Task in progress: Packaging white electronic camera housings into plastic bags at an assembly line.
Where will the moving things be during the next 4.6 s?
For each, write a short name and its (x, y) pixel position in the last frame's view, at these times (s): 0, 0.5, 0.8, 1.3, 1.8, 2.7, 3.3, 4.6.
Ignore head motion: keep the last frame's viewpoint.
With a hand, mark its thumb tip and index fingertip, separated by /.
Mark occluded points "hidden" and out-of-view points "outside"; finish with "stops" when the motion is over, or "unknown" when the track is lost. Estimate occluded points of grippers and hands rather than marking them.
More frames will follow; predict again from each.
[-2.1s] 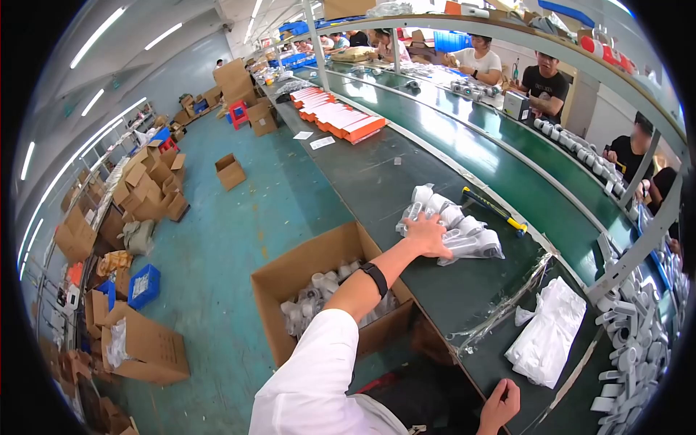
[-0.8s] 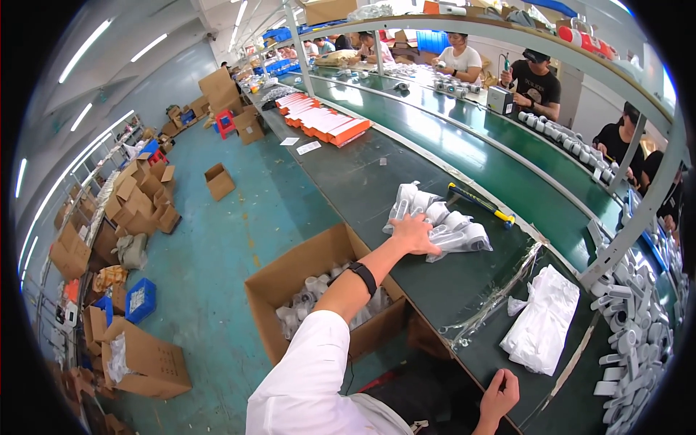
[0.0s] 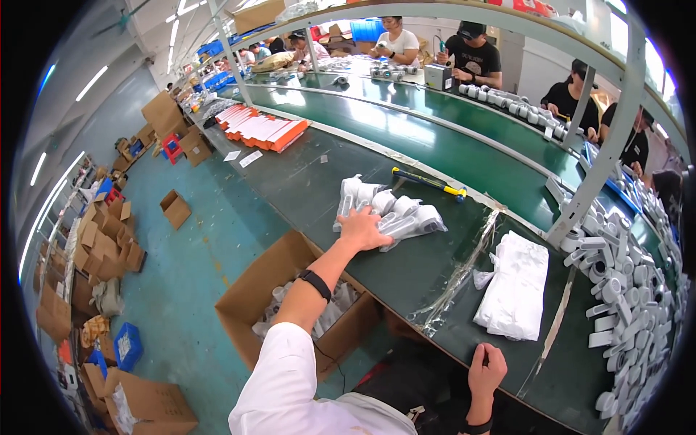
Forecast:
bunch of bagged white housings: (389, 213) (389, 211) (384, 211) (373, 208) (274, 248) (275, 311) hidden hidden
left hand: (389, 242)/(378, 223) (390, 242)/(378, 223) (385, 242)/(374, 224) (374, 242)/(362, 220) (283, 280)/(263, 267) (294, 316)/(279, 317) (284, 270)/(274, 264) (463, 285)/(461, 275)

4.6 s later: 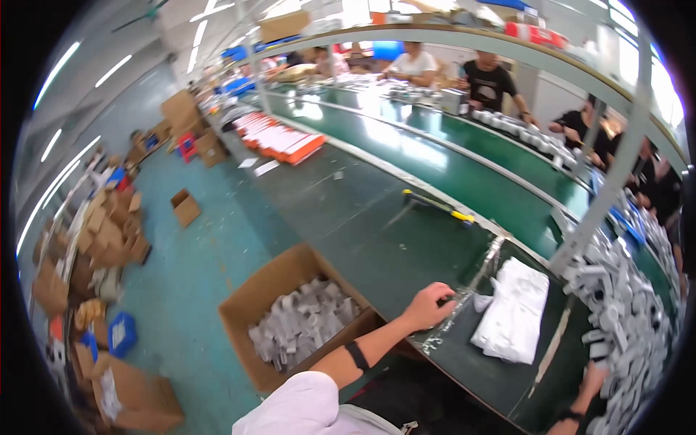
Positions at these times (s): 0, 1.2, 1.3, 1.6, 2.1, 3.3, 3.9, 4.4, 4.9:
white camera housing: (599, 350) (540, 373) (539, 374) (541, 380) (540, 377) (507, 377) (508, 354) (517, 348) (523, 348)
clear plastic bag: hidden hidden hidden hidden hidden (494, 338) (495, 338) (522, 333) (531, 329)
left hand: (454, 304)/(452, 295) (503, 335)/(498, 327) (502, 336)/(498, 327) (503, 338)/(499, 329) (495, 335)/(494, 325) (506, 325)/(506, 321) (504, 323)/(504, 320) (511, 332)/(514, 328) (511, 332)/(516, 323)
right hand: (595, 363)/(605, 363) (527, 383)/(534, 367) (526, 383)/(533, 368) (527, 388)/(534, 371) (517, 387)/(524, 371) (492, 390)/(499, 375) (502, 370)/(525, 340) (508, 357)/(520, 339) (517, 355)/(521, 339)

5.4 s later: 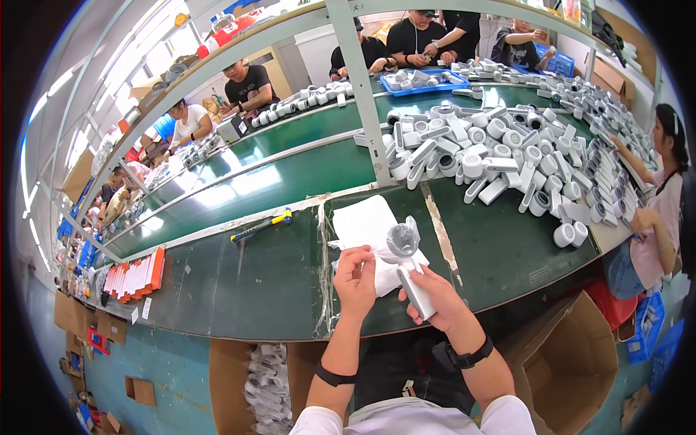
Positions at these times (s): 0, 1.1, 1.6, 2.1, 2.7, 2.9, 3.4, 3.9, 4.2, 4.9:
white camera housing: (409, 264) (415, 258) (411, 260) (394, 261) (273, 266) (251, 277) stops
clear plastic bag: (400, 246) (412, 244) (413, 262) (394, 263) (273, 266) (251, 277) stops
left hand: (372, 259)/(372, 256) (385, 271)/(393, 267) (396, 298)/(394, 282) (397, 275)/(393, 262) (291, 282)/(276, 279) (265, 289)/(252, 288) (299, 288)/(283, 282) (311, 295)/(308, 292) stops
right hand: (414, 270)/(404, 268) (417, 265)/(411, 261) (415, 268)/(419, 259) (424, 269)/(429, 257) (409, 287)/(409, 287) (410, 291)/(411, 293) (405, 296)/(406, 294) (562, 249)/(573, 239) (567, 240)/(581, 225) (550, 239)/(569, 231)

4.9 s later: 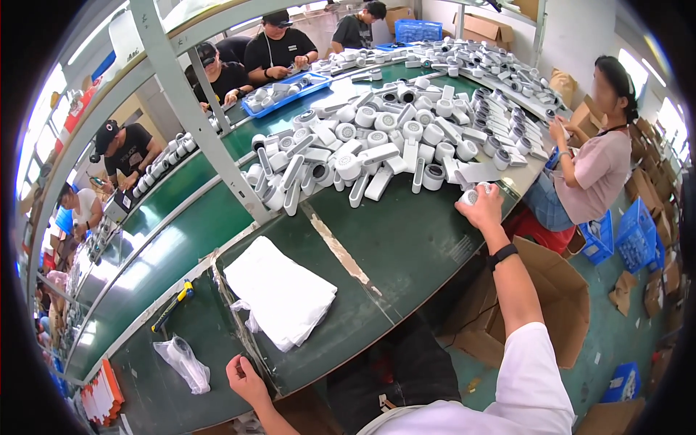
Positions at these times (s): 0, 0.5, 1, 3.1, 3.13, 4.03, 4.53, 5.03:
white camera housing: (484, 188) (469, 211) (464, 213) (402, 279) (400, 283) (369, 332) (361, 324) (339, 327)
white camera housing: (468, 192) (445, 217) (435, 228) stops
left hand: (241, 358)/(239, 356) (241, 359)/(238, 356) (241, 358)/(238, 356) (310, 303)/(302, 303) (309, 303)/(301, 302) (311, 302)/(306, 302) (285, 298)/(282, 292) (290, 305)/(285, 300)
right hand: (460, 206)/(479, 189) (437, 239)/(455, 217) (483, 215)/(489, 193) (428, 258)/(417, 250) (424, 261)/(413, 254) (404, 299)/(392, 285) (390, 313)/(377, 303) (361, 325)/(357, 318)

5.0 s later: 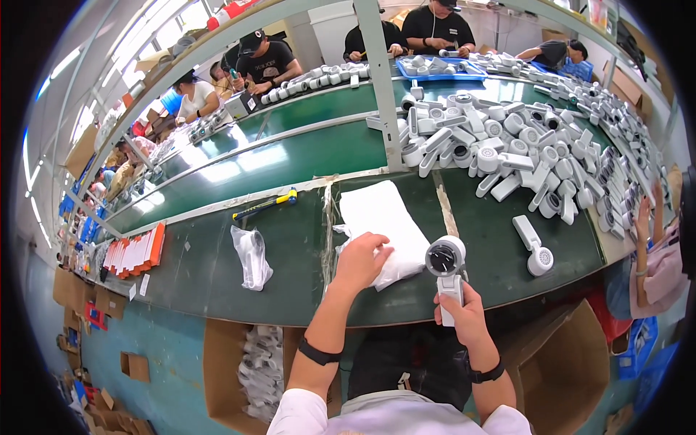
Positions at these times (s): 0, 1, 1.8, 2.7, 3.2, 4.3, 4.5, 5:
white camera housing: (448, 278) (441, 229) (452, 241) (428, 282) (439, 260) (394, 252) (377, 243) (382, 238)
clear plastic bag: (389, 266) (392, 265) (399, 267) (400, 271) (424, 248) (397, 250) (386, 245) (383, 241)
left hand: (388, 250)/(385, 244) (389, 234)/(393, 233) (394, 240)/(395, 234) (406, 255)/(409, 247) (411, 255)/(417, 249) (390, 270)/(399, 260) (370, 258)/(381, 255) (388, 252)/(395, 245)
right hand: (441, 296)/(440, 289) (417, 248)/(429, 237) (431, 259)/(445, 246) (433, 295)/(431, 264) (434, 271)/(444, 246) (418, 261)/(418, 247) (425, 264)/(423, 251) (415, 271)/(419, 249)

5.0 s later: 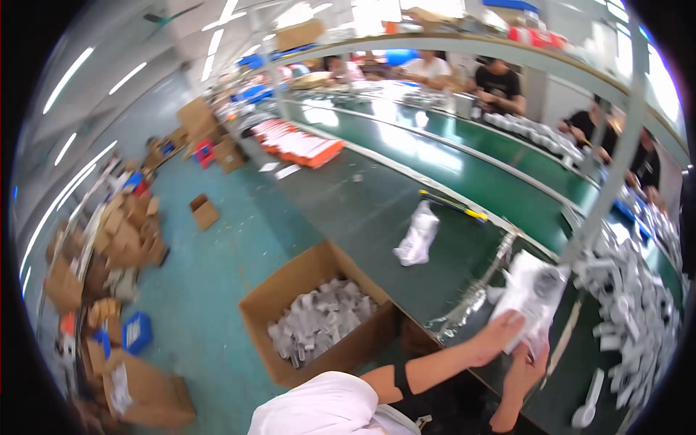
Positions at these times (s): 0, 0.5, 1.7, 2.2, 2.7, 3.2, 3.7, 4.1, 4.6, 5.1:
white camera housing: (534, 304) (518, 294) (481, 305) (479, 293) (378, 224) (390, 222) (408, 232) stops
white camera housing: (589, 403) (589, 403) (589, 403) (589, 403) (589, 403) (589, 403) (589, 403) (596, 382) (585, 389) (568, 399)
clear plastic bag: (533, 307) (519, 301) (481, 302) (481, 294) (379, 223) (392, 221) (409, 231) stops
left hand: (520, 317)/(523, 316) (514, 307)/(519, 298) (500, 311)/(507, 306) (479, 296)/(486, 294) (383, 244)/(370, 232) (389, 233)/(377, 223) (496, 326)/(499, 313) (507, 340)/(510, 321) (511, 339)/(505, 329) (506, 336)/(506, 328)
right hand: (522, 345)/(536, 332) (536, 352)/(544, 344) (491, 344)/(503, 338) (491, 339)/(497, 339) (526, 356)/(525, 358) (518, 356)/(518, 359) (586, 370)/(598, 368) (589, 384)/(606, 375) (601, 401)/(602, 400) (545, 405)/(564, 387)

